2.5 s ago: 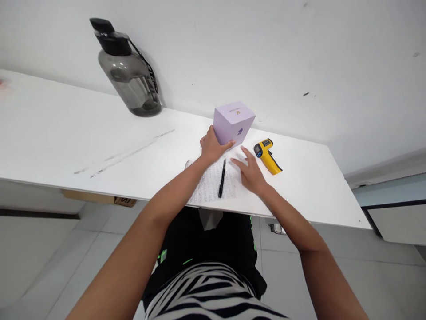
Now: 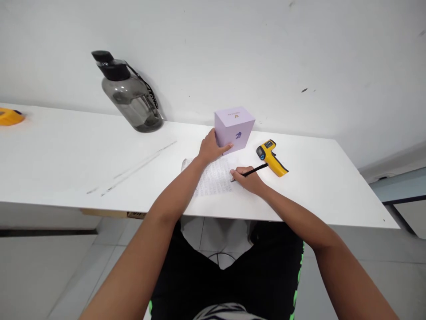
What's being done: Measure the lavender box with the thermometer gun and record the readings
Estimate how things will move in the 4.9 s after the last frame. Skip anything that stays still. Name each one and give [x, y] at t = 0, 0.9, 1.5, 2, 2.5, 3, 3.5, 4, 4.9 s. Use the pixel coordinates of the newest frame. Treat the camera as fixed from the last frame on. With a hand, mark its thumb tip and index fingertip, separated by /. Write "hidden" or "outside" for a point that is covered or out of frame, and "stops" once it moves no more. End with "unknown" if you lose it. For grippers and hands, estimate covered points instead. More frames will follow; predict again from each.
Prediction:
yellow thermometer gun: [271, 156] [271, 156] [271, 156] [271, 156] [271, 156] [271, 156] [269, 154] [267, 138] [250, 151]
black pen: [250, 172] [251, 174] [251, 173] [252, 171] [260, 169] [234, 176] stops
right hand: [226, 171]/[242, 179] [228, 174]/[242, 180] [228, 171]/[244, 179] [230, 170]/[246, 177] [236, 158]/[241, 171] [243, 166]/[235, 158] [260, 162]/[269, 153] [255, 151]/[264, 140] [239, 163]/[247, 158]

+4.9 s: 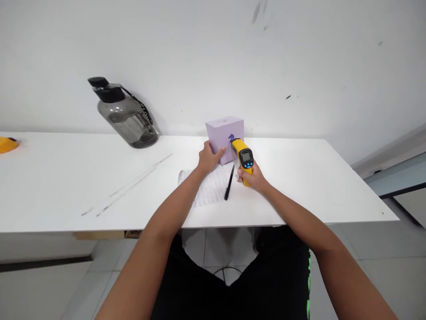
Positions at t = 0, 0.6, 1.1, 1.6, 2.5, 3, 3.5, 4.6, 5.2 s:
lavender box: [224, 138] [227, 139] [227, 139] [228, 139] [230, 139] [230, 139] [231, 141] [233, 141] [234, 141]
yellow thermometer gun: [244, 157] [242, 155] [243, 155] [242, 155] [242, 156] [242, 155] [262, 148] [264, 148] [265, 145]
left hand: [225, 147]/[214, 144] [227, 149]/[215, 144] [226, 149]/[216, 143] [227, 149]/[216, 143] [228, 149]/[217, 142] [228, 149]/[217, 142] [230, 154]/[219, 143] [231, 158]/[220, 143] [232, 158]/[222, 142]
right hand: [234, 170]/[243, 164] [233, 167]/[237, 163] [237, 165]/[239, 165] [238, 165]/[239, 166] [238, 164]/[240, 166] [237, 165]/[239, 164] [249, 152]/[253, 154] [250, 151]/[254, 147] [256, 147]/[261, 142]

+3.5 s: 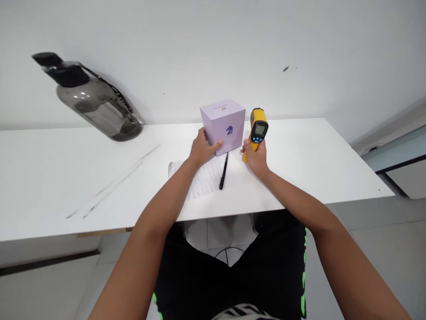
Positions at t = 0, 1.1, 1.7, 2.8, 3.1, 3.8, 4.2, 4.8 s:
yellow thermometer gun: [257, 132] [259, 131] [260, 129] [259, 141] stops
black pen: [224, 172] [224, 172] [224, 172] [217, 176] [239, 171] stops
right hand: [243, 137]/[248, 140] [244, 136]/[249, 132] [250, 132]/[256, 126] [227, 167]/[221, 168] [222, 166]/[228, 163] [215, 171]/[228, 178] stops

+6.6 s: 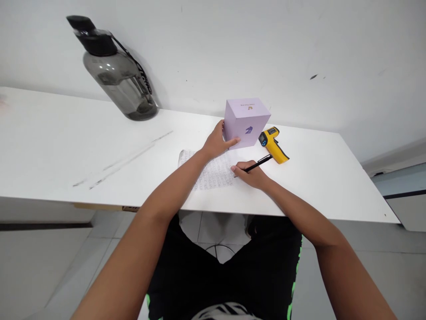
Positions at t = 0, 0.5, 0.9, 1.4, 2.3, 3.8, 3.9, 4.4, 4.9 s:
yellow thermometer gun: [273, 144] [273, 144] [273, 144] [273, 144] [271, 139] [274, 132] [273, 133] [262, 139] [251, 144]
black pen: [254, 166] [253, 166] [259, 167] [248, 178] [236, 171] stops
left hand: [241, 140]/[231, 120] [241, 140]/[231, 121] [241, 139]/[230, 121] [241, 139]/[229, 120] [240, 139]/[226, 116] [237, 130]/[225, 119] stops
right hand: [227, 167]/[239, 177] [226, 168]/[241, 177] [231, 162]/[238, 172] [238, 163]/[235, 164] [268, 147]/[269, 138] [262, 142]/[266, 132] [262, 142]/[263, 138] unknown

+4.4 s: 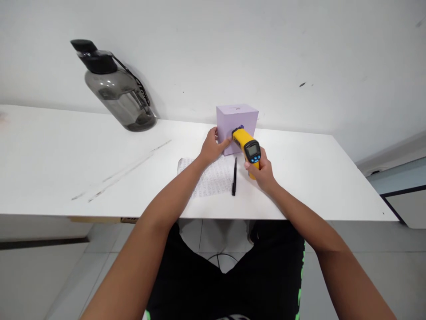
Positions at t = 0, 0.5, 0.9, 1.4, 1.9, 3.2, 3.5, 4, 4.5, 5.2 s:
yellow thermometer gun: [257, 144] [247, 150] [248, 150] [251, 149] stops

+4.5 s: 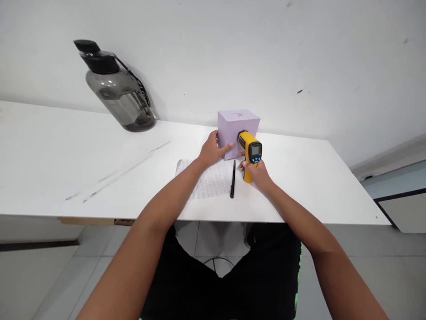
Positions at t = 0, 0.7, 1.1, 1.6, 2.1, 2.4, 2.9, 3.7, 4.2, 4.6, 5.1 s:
yellow thermometer gun: [251, 150] [251, 151] [251, 151] [251, 152] [251, 151] [251, 151] [251, 151] [270, 148] [268, 150] [271, 155] [271, 155]
black pen: [233, 179] [233, 179] [233, 179] [233, 179] [233, 179] [233, 179] [233, 179] [233, 179] [233, 179] [233, 180] [231, 161]
right hand: [239, 162]/[242, 155] [239, 162]/[242, 154] [240, 162]/[242, 154] [239, 162]/[242, 155] [239, 162]/[242, 155] [239, 162]/[242, 155] [239, 160]/[244, 157] [263, 157]/[269, 153] [264, 156]/[271, 143] [239, 173]/[227, 173] [237, 168]/[239, 171]

